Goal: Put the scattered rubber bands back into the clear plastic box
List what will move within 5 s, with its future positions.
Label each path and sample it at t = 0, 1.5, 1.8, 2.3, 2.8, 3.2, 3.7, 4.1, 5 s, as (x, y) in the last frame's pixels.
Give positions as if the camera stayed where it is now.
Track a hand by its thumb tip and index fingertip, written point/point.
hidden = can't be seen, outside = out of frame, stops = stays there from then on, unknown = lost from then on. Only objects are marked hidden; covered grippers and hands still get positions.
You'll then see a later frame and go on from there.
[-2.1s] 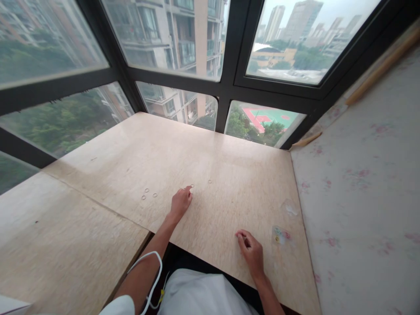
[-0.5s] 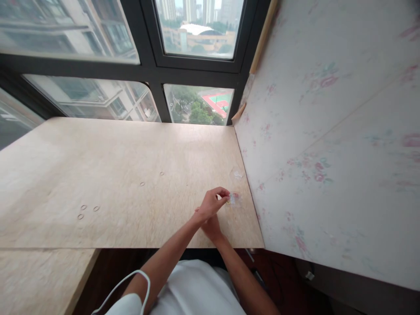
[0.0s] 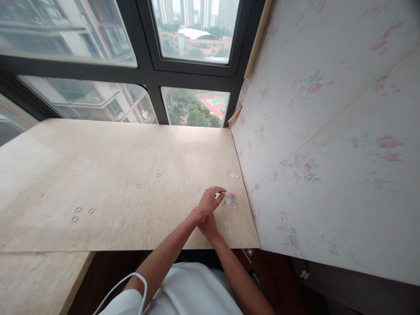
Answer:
small rubber band: (138, 186) hidden (145, 192) (160, 194) (191, 203) (220, 206) hidden hidden hidden
left hand: (223, 194)/(226, 193) (154, 220)/(158, 218) (155, 220)/(159, 218) (155, 218)/(159, 218) (156, 218)/(159, 217) (157, 217)/(160, 216) (157, 216)/(160, 216) (153, 217)/(157, 216) (70, 226)/(70, 218)

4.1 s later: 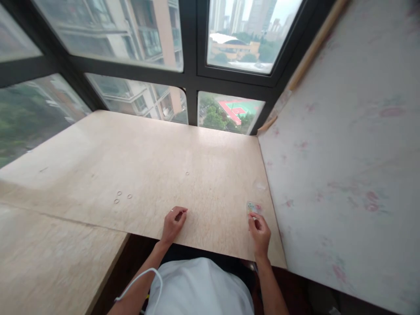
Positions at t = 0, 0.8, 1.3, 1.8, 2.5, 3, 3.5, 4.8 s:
dark rubber band: (116, 201) (116, 201) (121, 202) (144, 183) (226, 192) (262, 207) hidden hidden
left hand: (184, 212)/(187, 212) (113, 206)/(114, 199) (118, 207)/(120, 202) (143, 183)/(136, 182) (227, 189)/(222, 188) (260, 208)/(262, 209) (239, 199)/(241, 199) (183, 211)/(187, 210)
right hand: (250, 217)/(249, 214) (209, 221)/(207, 219) (209, 219)/(209, 217) (211, 214)/(209, 214) (214, 213)/(210, 212) (213, 214)/(209, 212) (215, 216)/(211, 216) (186, 178)/(188, 174)

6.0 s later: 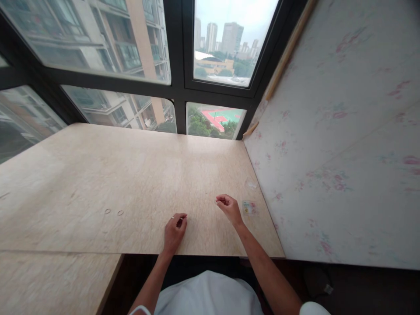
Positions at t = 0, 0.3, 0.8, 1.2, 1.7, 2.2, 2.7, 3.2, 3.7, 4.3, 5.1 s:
small rubber band: (217, 200) (227, 205) (252, 209) hidden hidden hidden hidden hidden hidden hidden hidden
dark rubber band: (120, 213) (120, 213) (120, 213) (120, 213) (120, 213) (120, 213) (126, 208) (132, 204) (136, 209) (175, 198) (246, 201)
left hand: (185, 218)/(187, 217) (185, 218)/(186, 217) (187, 217)/(187, 216) (187, 216)/(187, 216) (186, 215)/(187, 215) (108, 219)/(104, 214) (124, 212)/(123, 204) (131, 215)/(135, 203) (135, 214)/(136, 207) (175, 198)/(174, 196) (248, 199)/(246, 200)
right hand: (217, 201)/(216, 199) (228, 206)/(227, 205) (253, 210)/(251, 210) (259, 211)/(258, 209) (230, 220)/(227, 219) (227, 218)/(227, 218) (227, 218)/(228, 218) (227, 218)/(227, 217) (226, 220)/(225, 219) (229, 224)/(226, 223) (231, 224)/(227, 225)

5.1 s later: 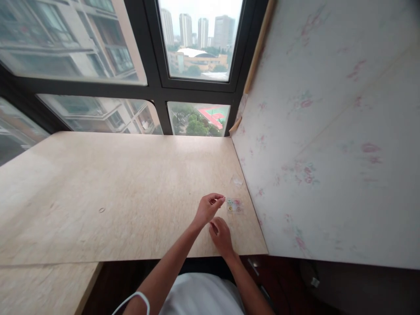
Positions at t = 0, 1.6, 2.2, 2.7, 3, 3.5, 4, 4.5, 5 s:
dark rubber band: (102, 210) (102, 210) (102, 210) (102, 210) (100, 213) (98, 219) (92, 217) (99, 224) (124, 223)
left hand: (225, 198)/(225, 200) (140, 222)/(144, 219) (139, 225)/(142, 226) (140, 224)/(143, 225) (140, 224)/(143, 225) (139, 227)/(143, 224) (138, 227)/(142, 223) (137, 227)/(141, 225) (139, 226)/(145, 222)
right hand: (212, 225)/(208, 226) (171, 206)/(169, 204) (97, 214)/(99, 208) (100, 214)/(101, 208) unknown

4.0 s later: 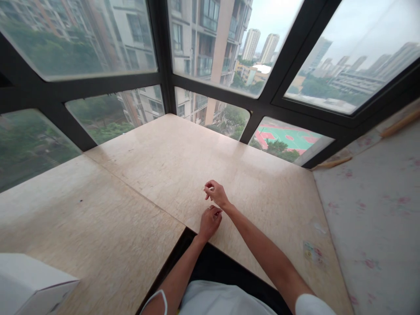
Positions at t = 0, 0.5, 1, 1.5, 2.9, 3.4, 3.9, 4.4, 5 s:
dark rubber band: (205, 190) (218, 200) (236, 210) (277, 232) hidden hidden hidden hidden hidden
clear plastic box: (313, 254) (313, 254) (313, 254) (313, 254) (309, 250) (293, 244) stops
clear plastic lid: (320, 228) (320, 228) (320, 228) (320, 228) (320, 228) (320, 228) (315, 222) (349, 227) (324, 231)
left hand: (219, 214)/(223, 212) (219, 213)/(222, 214) (221, 214)/(225, 213) (250, 229)/(255, 229) (263, 236)/(264, 236) (263, 235)/(264, 236) (262, 235)/(264, 236) (262, 237)/(263, 237) (325, 247)/(321, 218)
right hand: (205, 188)/(205, 188) (218, 198)/(217, 197) (238, 207)/(237, 207) (280, 231)/(279, 232) (324, 257)/(322, 253) (320, 248)/(316, 243) (312, 224)/(317, 210) (383, 231)/(349, 214) (350, 230)/(319, 220)

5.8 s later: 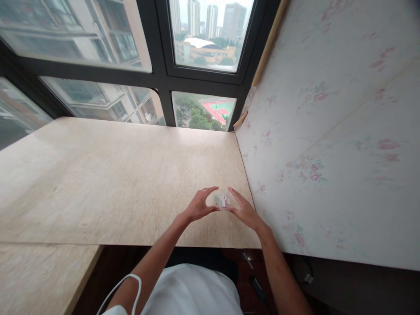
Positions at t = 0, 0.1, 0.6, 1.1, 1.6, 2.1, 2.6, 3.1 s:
right hand: (227, 207)/(228, 187) (227, 208)/(226, 190) (227, 207)/(226, 190) (227, 207)/(226, 192) (226, 208)/(224, 193) stops

